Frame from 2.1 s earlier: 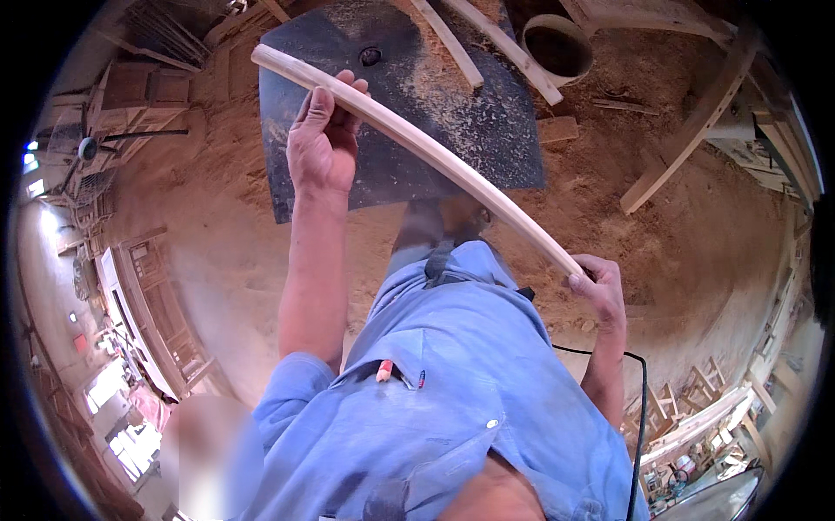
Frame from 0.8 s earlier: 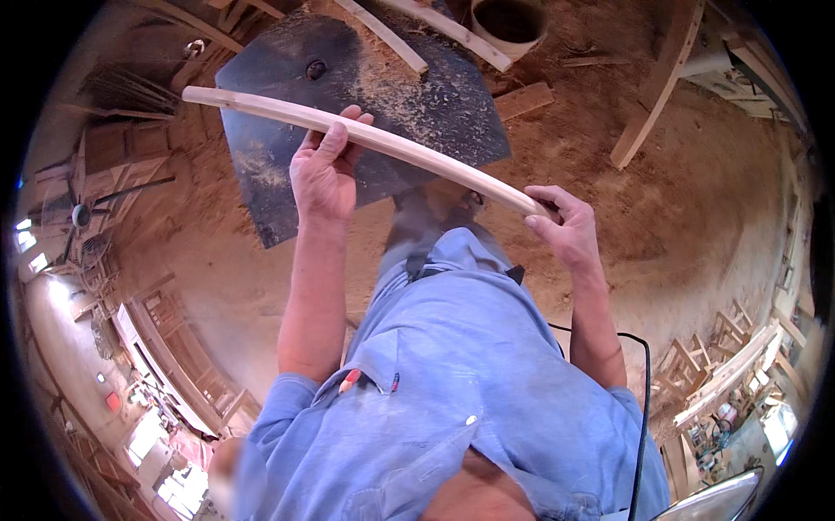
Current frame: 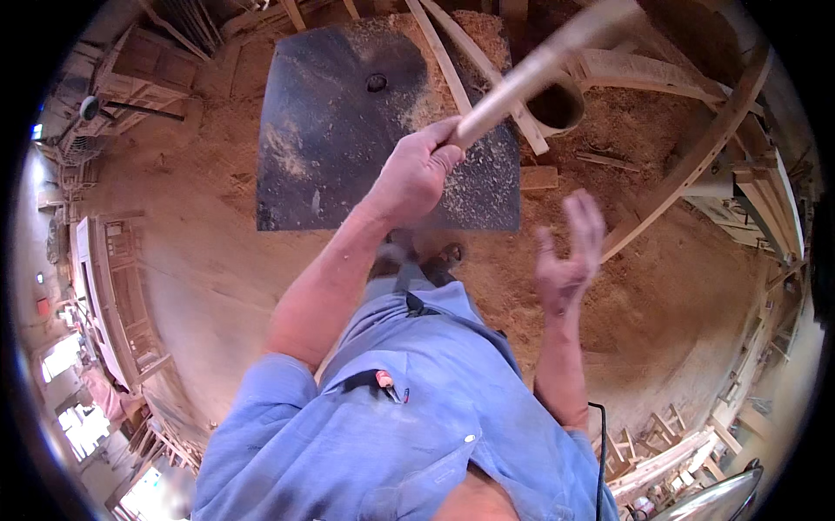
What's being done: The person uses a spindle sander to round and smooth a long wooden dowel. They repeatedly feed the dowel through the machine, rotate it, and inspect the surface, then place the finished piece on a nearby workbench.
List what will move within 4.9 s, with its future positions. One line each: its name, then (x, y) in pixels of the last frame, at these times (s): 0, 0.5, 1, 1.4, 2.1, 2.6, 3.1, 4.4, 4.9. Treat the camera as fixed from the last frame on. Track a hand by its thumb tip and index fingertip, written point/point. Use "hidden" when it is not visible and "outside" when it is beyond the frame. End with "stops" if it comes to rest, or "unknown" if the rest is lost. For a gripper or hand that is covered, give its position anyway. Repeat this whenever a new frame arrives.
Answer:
curved rounded wooden dowel: (528, 76) (427, 215) (396, 207) (397, 184) (401, 172) (391, 147) (389, 153) (380, 122) (380, 127)
left hand: (458, 151)/(469, 136) (427, 219)/(430, 217) (399, 205)/(366, 184) (400, 181)/(374, 160) (404, 172)/(385, 149) (392, 142)/(375, 122) (340, 62)/(328, 53) (339, 31)/(340, 28) (345, 38)/(344, 33)
right hand: (541, 230)/(561, 199) (506, 291)/(513, 283) (460, 306)/(471, 300) (447, 302)/(455, 301) (439, 301)/(450, 304) (428, 265)/(438, 270) (426, 271)/(437, 273) (425, 229)/(435, 218) (424, 242)/(437, 227)

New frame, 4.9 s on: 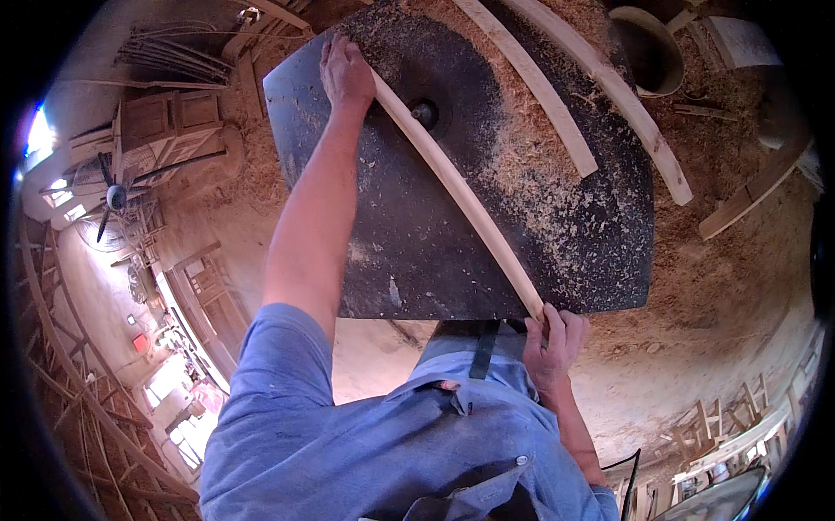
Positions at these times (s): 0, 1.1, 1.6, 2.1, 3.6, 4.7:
curved rounded wooden dowel: (449, 176) (429, 145) (422, 139) (407, 117) (367, 82) (264, 201)
left hand: (349, 44)/(345, 35) (326, 28)/(308, 28) (329, 30)/(306, 34) (341, 34)/(307, 38) (318, 25)/(279, 33) (215, 187)/(225, 153)
right hand: (533, 319)/(548, 305) (520, 276)/(532, 260) (510, 261)/(523, 245) (489, 232)/(501, 216) (427, 160)/(438, 159) (445, 316)/(445, 292)

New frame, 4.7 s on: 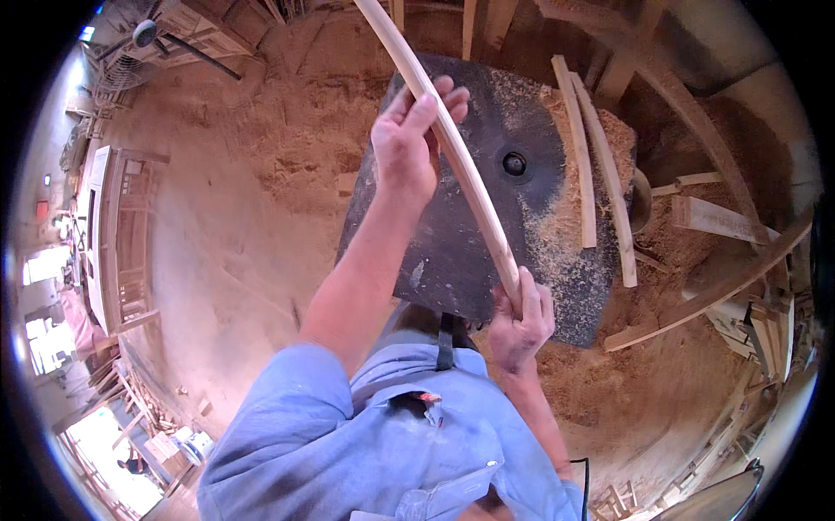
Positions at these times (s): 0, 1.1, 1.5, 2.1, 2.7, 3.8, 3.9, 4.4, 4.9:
curved rounded wooden dowel: (449, 137) (506, 290) (497, 270) (489, 248) (500, 248) (498, 247) (498, 246) (499, 242) (502, 235)
left hand: (431, 95)/(437, 82) (477, 271)/(481, 251) (432, 165)/(426, 137) (455, 135)/(452, 115) (460, 133)/(451, 115) (466, 128)/(456, 110) (469, 128)/(458, 110) (475, 124)/(469, 108) (483, 107)/(481, 101)
right hand: (498, 292)/(523, 269) (565, 374)/(578, 373) (538, 365)/(549, 365) (502, 367)/(514, 364) (526, 367)/(535, 354) (513, 361)/(528, 349) (511, 361)/(527, 350) (507, 362)/(521, 352) (503, 357)/(521, 347)

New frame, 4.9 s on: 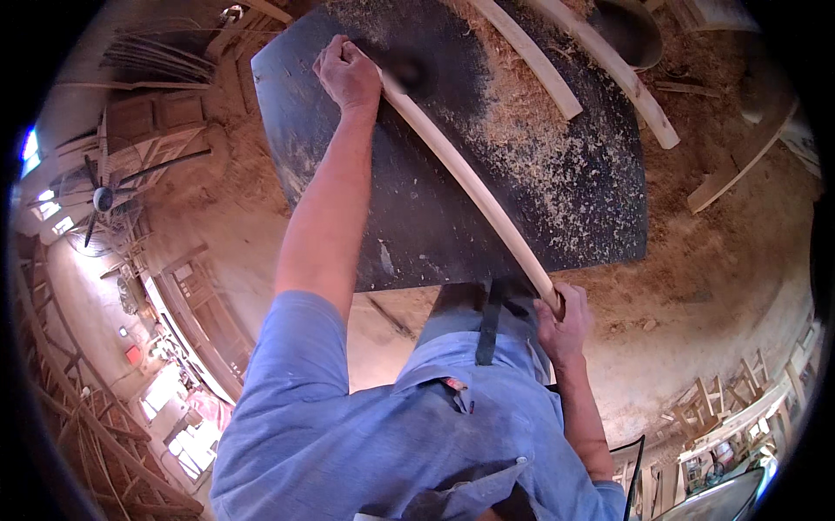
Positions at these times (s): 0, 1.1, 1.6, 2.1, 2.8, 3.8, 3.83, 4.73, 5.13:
curved rounded wooden dowel: (457, 164) (442, 138) (418, 108) (377, 80) (408, 137) (442, 150) (441, 149) (418, 112) (397, 89)
left hand: (348, 44)/(347, 38) (334, 28)/(332, 22) (335, 22)/(305, 15) (308, 21)/(278, 20) (312, 52)/(290, 47) (346, 40)/(338, 30) (346, 39)/(338, 29) (329, 19)/(319, 12) (322, 16)/(310, 13)
right hand: (540, 303)/(557, 284) (534, 279)/(549, 267) (519, 231)/(531, 217) (478, 179)/(485, 155) (527, 269)/(524, 245) (531, 302)/(536, 281) (531, 302)/(536, 281) (514, 250)/(520, 233) (499, 222)/(503, 196)

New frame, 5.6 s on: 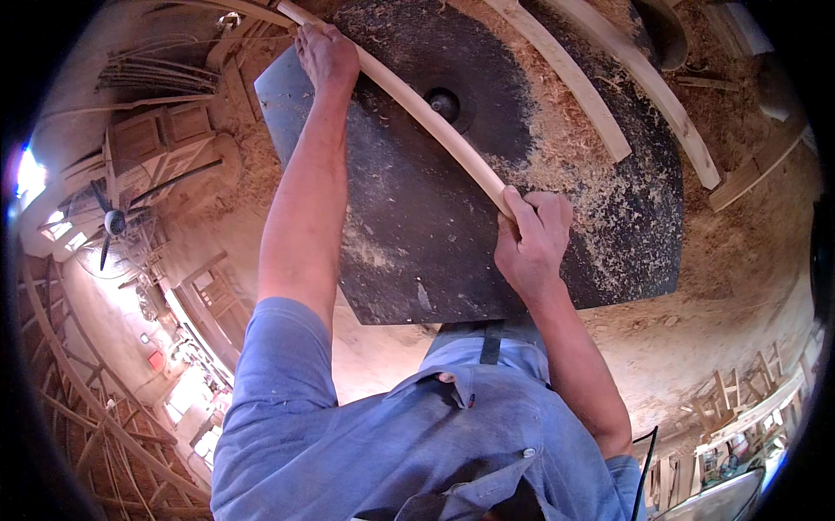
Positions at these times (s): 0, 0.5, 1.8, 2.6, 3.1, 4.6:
curved rounded wooden dowel: (395, 87) (372, 66) (478, 284) (565, 328) (576, 285) hidden
left hand: (329, 25)/(309, 24) (335, 22)/(311, 22) (523, 375)/(523, 325) (568, 365)/(593, 334) (597, 291)/(608, 282) (672, 295)/(661, 258)
right hand: (508, 216)/(510, 191) (467, 166)/(466, 156) (597, 403)/(604, 377) (608, 440)/(631, 413) (605, 412)/(636, 379) (768, 307)/(768, 312)

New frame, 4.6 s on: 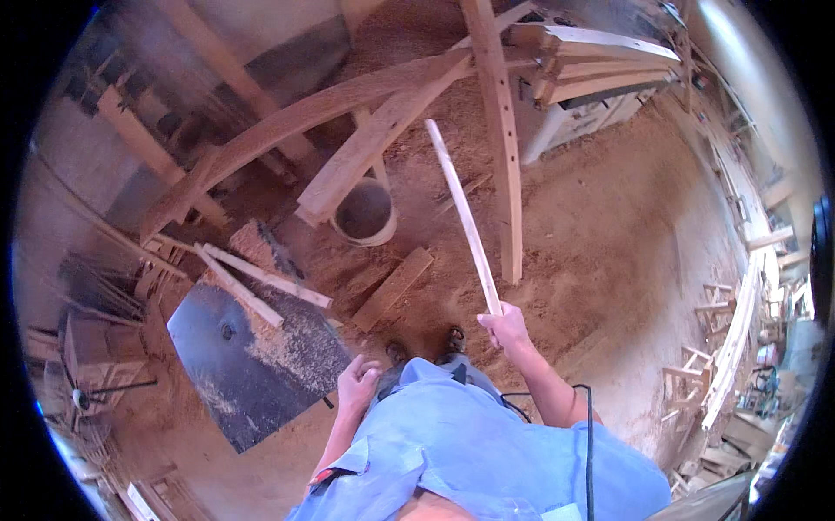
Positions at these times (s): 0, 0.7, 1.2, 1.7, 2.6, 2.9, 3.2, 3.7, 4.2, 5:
curved rounded wooden dowel: (467, 218) (457, 141) (387, 100) (376, 98) (367, 97) stops
curved square-edged wooden strip: (239, 287) (239, 287) (239, 287) (239, 287) (233, 280) (238, 295) (240, 334) (295, 383) (286, 377) (268, 379)
left hand: (374, 371)/(364, 356) (392, 279)/(382, 266) (407, 303)/(390, 302) (416, 304)/(399, 303) (288, 307)/(271, 309) (288, 319)/(283, 309) (324, 366)/(310, 349) (382, 426)/(371, 415) (302, 431)/(298, 422) (265, 366)/(247, 359)
right hand: (479, 317)/(487, 319) (513, 235)/(522, 231) (462, 112)/(455, 107) (444, 112)/(437, 94) (441, 286)/(429, 276) (379, 331)/(365, 320) (328, 365)/(316, 340) (373, 394)/(359, 374) (369, 411)/(357, 388) (350, 414)/(337, 396)

